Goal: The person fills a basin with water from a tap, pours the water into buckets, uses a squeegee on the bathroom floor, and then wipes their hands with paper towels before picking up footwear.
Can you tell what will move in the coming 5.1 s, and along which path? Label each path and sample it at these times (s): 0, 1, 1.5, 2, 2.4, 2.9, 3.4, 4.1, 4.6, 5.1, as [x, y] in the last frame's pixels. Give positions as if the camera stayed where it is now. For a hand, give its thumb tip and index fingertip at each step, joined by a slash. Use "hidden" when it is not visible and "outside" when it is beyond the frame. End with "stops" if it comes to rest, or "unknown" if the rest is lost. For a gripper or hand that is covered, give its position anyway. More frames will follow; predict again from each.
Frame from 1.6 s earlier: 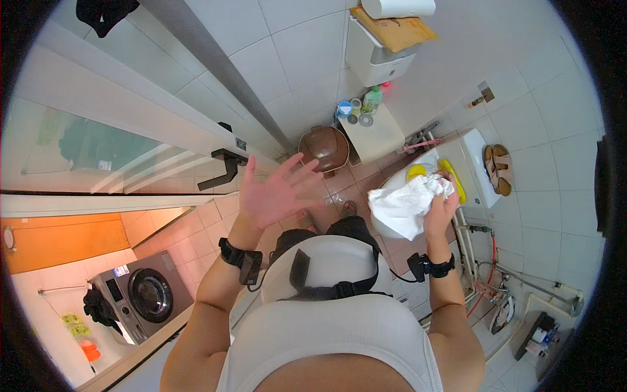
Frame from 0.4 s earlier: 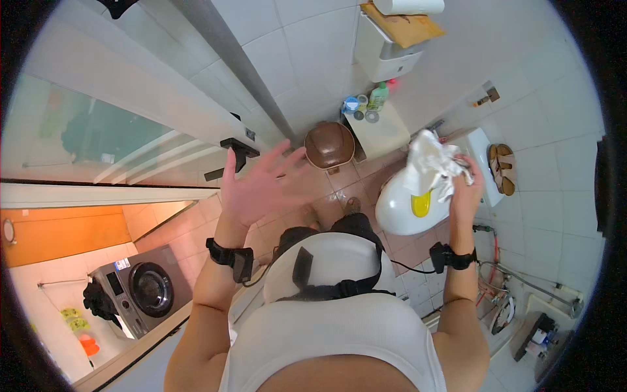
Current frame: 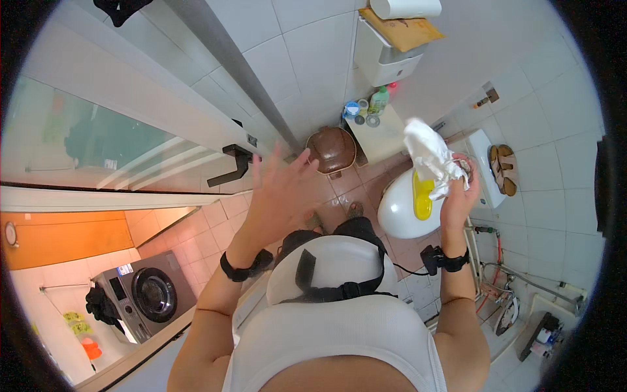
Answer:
crumpled white paper towel: [432, 157] [407, 187] [366, 182] [353, 169] [337, 148] [368, 164] [378, 159] [354, 108] [371, 55] [386, 47]
left hand: [311, 208]/[317, 164] [328, 213]/[341, 193] [365, 175]/[375, 171] [345, 167]/[348, 150] [332, 152]/[330, 137] [361, 168]/[360, 160] [368, 158]/[380, 154] [354, 113]/[345, 102] [372, 63]/[372, 50] [384, 61]/[390, 43]
right hand: [453, 173]/[456, 154] [412, 183]/[413, 167] [375, 186]/[373, 176] [408, 177]/[412, 156] [441, 156]/[433, 154] [385, 175]/[388, 146] [374, 195]/[368, 183] [419, 192]/[422, 181] [443, 225]/[441, 222] [436, 214]/[435, 211]

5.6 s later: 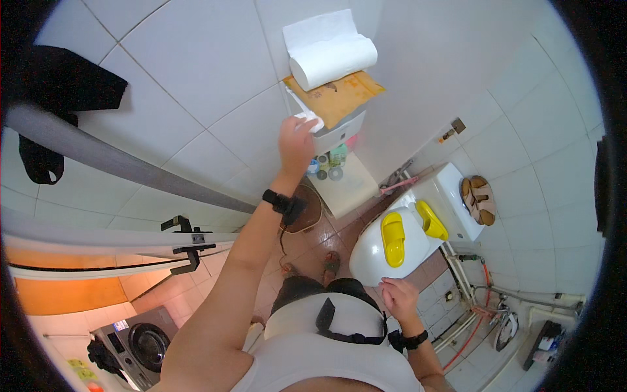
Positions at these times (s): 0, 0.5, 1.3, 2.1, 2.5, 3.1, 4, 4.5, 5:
crumpled white paper towel: [311, 122] [350, 147] [336, 232] [231, 291] [244, 274] [273, 264] [329, 296] [315, 284] [266, 266]
left hand: [308, 130]/[315, 119] [355, 143]/[346, 127] [339, 227]/[339, 221] [234, 288]/[230, 280] [246, 270]/[245, 260] [269, 264]/[275, 256] [324, 303]/[338, 292] [307, 291]/[319, 285] [265, 258]/[262, 249]
right hand: [386, 287]/[385, 285] [389, 290]/[388, 288] [394, 280]/[392, 277] [350, 115]/[345, 115] [316, 212]/[314, 210] [320, 280]/[308, 267] [330, 289]/[325, 273] [327, 293]/[316, 282] [338, 293]/[327, 270]

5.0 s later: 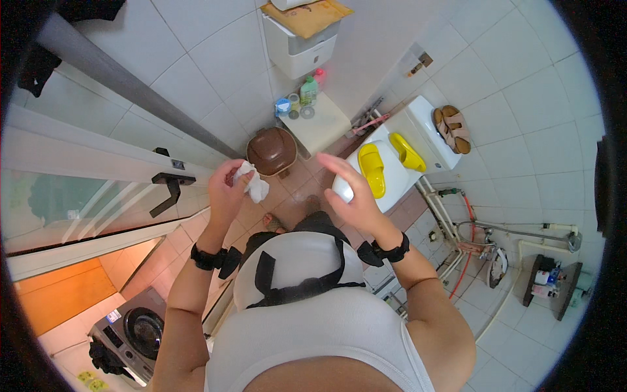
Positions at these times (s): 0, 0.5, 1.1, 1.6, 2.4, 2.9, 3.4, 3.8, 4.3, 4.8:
crumpled white paper towel: [252, 181] [285, 182] [373, 152] [291, 209] [308, 190] [342, 173] [347, 168] [388, 152] [376, 158] [283, 212]
left hand: [249, 172]/[245, 163] [277, 166]/[280, 160] [291, 193]/[287, 156] [318, 206]/[332, 179] [301, 187]/[291, 142] [298, 195]/[284, 144] [295, 201]/[292, 155] [255, 216]/[254, 193] [186, 174]/[225, 152] [173, 193]/[233, 151]
right hand: [333, 193]/[319, 160] [309, 197]/[305, 158] [375, 160]/[382, 143] [302, 228]/[279, 210] [316, 196]/[302, 185] [335, 179]/[335, 156] [339, 171]/[343, 148] [378, 154]/[387, 135] [368, 164]/[379, 142] [280, 224]/[274, 193]

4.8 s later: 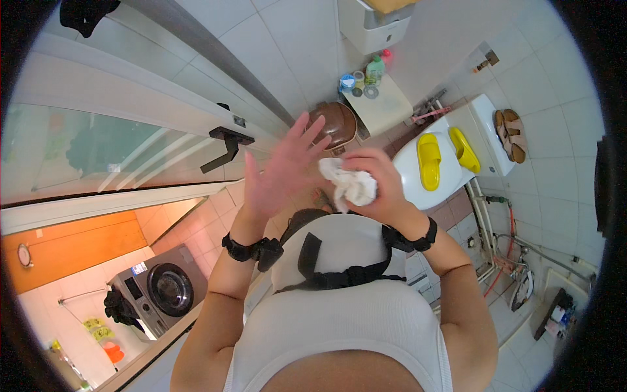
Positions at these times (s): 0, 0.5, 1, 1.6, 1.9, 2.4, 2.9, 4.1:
crumpled white paper towel: [351, 183] [355, 194] [435, 172] [359, 174] [332, 136] [297, 118] [385, 161] [306, 157]
left hand: [238, 145]/[307, 112] [313, 209]/[339, 118] [206, 144]/[268, 109] [369, 176]/[367, 143] [339, 144]/[339, 124] [304, 120]/[295, 100] [366, 159]/[386, 137] [302, 161]/[303, 142]
right hand: [345, 196]/[346, 161] [331, 197]/[331, 179] [402, 155]/[413, 160] [358, 169]/[356, 154] [366, 186]/[393, 118] [413, 153]/[405, 129] [375, 174]/[365, 160] [358, 182]/[352, 171]

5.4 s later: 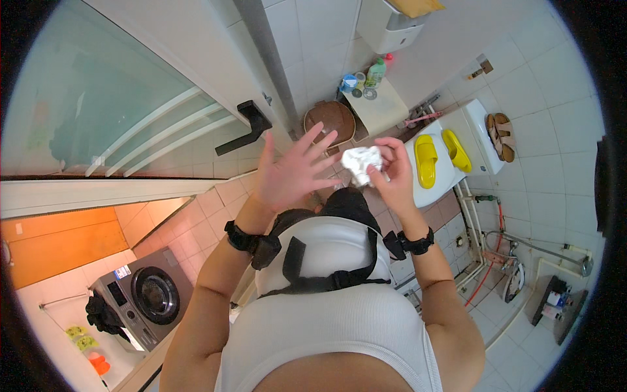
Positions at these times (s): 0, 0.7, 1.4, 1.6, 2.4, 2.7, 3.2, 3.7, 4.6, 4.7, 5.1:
crumpled white paper towel: [362, 164] [322, 173] [436, 109] [412, 109] [362, 145] [377, 129] [357, 146] [377, 131] [426, 116] [429, 115] [387, 143]
left hand: [267, 126]/[325, 124] [251, 144]/[311, 129] unknown
right hand: [369, 164]/[378, 138] [323, 176]/[322, 159] [438, 106]/[428, 105] [412, 106]/[407, 99] [346, 139]/[343, 134] [355, 119]/[357, 115] [342, 137]/[339, 132] [354, 121]/[354, 118] [409, 100]/[407, 100] [413, 100]/[411, 101] [390, 121]/[387, 126]

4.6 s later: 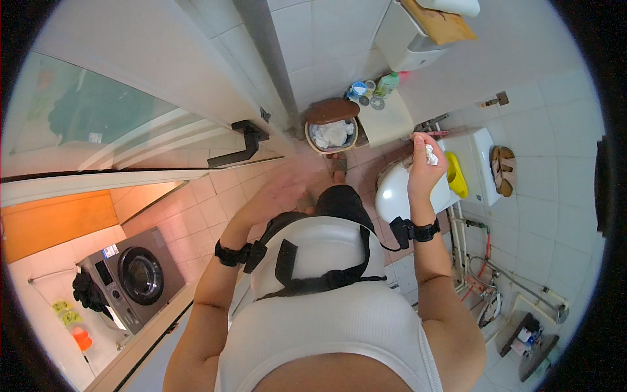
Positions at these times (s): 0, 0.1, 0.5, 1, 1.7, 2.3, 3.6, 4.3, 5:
crumpled white paper towel: [431, 155] [435, 154] [386, 162] [341, 137] hidden hidden hidden hidden hidden
yellow slipper: [457, 175] [457, 175] [457, 175] [457, 175] [457, 175] [457, 175] [457, 175] [452, 173] [474, 179]
left hand: [298, 183]/[309, 165] [305, 196]/[300, 171] [285, 211]/[277, 196] [277, 223]/[270, 212] [286, 221]/[280, 208] [331, 222]/[329, 175] [328, 150]/[330, 151] [380, 182]/[377, 185] [429, 201]/[435, 194]
right hand: [417, 135]/[415, 134] [421, 135]/[419, 135] [393, 140]/[389, 145] [354, 130]/[343, 130] [355, 148]/[360, 147] [384, 184]/[388, 175] [436, 231]/[440, 227] [447, 181]/[445, 189] [455, 197]/[457, 192]

